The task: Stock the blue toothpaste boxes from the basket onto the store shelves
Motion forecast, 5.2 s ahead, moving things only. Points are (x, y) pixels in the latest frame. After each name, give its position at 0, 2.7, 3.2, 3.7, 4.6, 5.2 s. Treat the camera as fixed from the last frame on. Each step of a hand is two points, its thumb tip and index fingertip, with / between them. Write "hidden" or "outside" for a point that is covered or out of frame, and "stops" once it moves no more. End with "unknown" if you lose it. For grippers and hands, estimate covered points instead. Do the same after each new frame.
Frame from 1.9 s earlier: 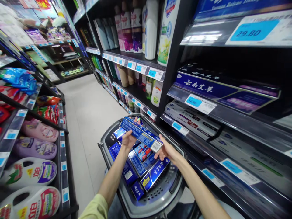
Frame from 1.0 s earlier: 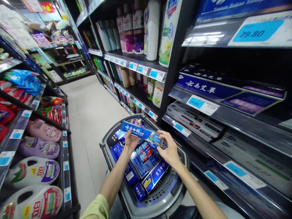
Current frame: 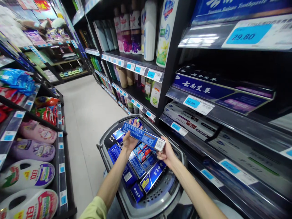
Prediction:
light blue toothpaste box: (143, 136) outside outside hidden hidden hidden
dark blue toothpaste box with green patch: (134, 122) (134, 122) (134, 122) (129, 131) (149, 134) (156, 136)
right hand: (161, 136)/(157, 144) outside outside unknown

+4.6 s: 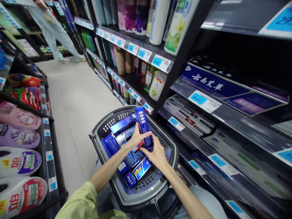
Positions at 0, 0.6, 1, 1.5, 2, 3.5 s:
dark blue toothpaste box with green patch: (144, 127) (153, 129) (159, 146) (149, 133) (151, 126) (143, 130)
left hand: (149, 130)/(144, 121) (146, 128)/(148, 125) (140, 125)/(150, 124) (149, 129)/(148, 124) (142, 127)/(143, 118) (136, 123)/(138, 118)
right hand: (143, 148)/(150, 133) (171, 130)/(172, 127) (177, 129)/(177, 129) (154, 136)/(154, 132) (167, 129)/(166, 128) (161, 144)/(155, 140)

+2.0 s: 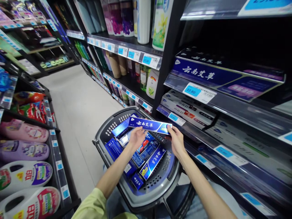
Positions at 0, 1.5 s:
dark blue toothpaste box with green patch: (150, 125) (143, 129)
left hand: (142, 127)/(142, 118) (136, 124)/(137, 118)
right hand: (168, 126)/(167, 125) (163, 141)/(156, 138)

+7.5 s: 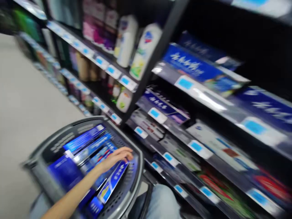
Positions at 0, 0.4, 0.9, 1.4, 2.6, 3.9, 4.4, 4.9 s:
dark blue toothpaste box with green patch: (84, 139) (84, 139) (91, 139) (95, 129) (128, 150) (127, 145) (123, 152) (110, 142)
left hand: (126, 155)/(131, 153) (110, 145)/(113, 143) (88, 149)/(86, 139) (99, 140)/(93, 133) (112, 141)/(117, 150) (119, 148)/(122, 154) (124, 152)/(124, 148) (115, 145)/(113, 133)

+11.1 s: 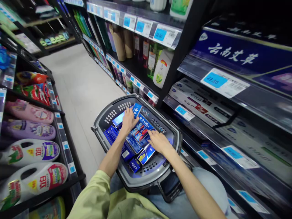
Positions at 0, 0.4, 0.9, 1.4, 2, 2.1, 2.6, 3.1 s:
light blue toothpaste box: (142, 119) (138, 114) (148, 110) (146, 112) (142, 117) (140, 116) (138, 119) (138, 117)
left hand: (137, 116)/(134, 111) (133, 108)/(129, 107) (132, 111)/(130, 111) (130, 110)/(130, 110) (131, 110)/(133, 109) (129, 111)/(132, 106) (126, 113)/(130, 105) (126, 113)/(130, 105)
right hand: (149, 140)/(147, 131) (145, 134)/(150, 118) (167, 114)/(168, 112) (163, 116)/(163, 115) (154, 127)/(162, 113) (151, 129)/(159, 115) (158, 130)/(151, 120) (151, 128)/(158, 115)

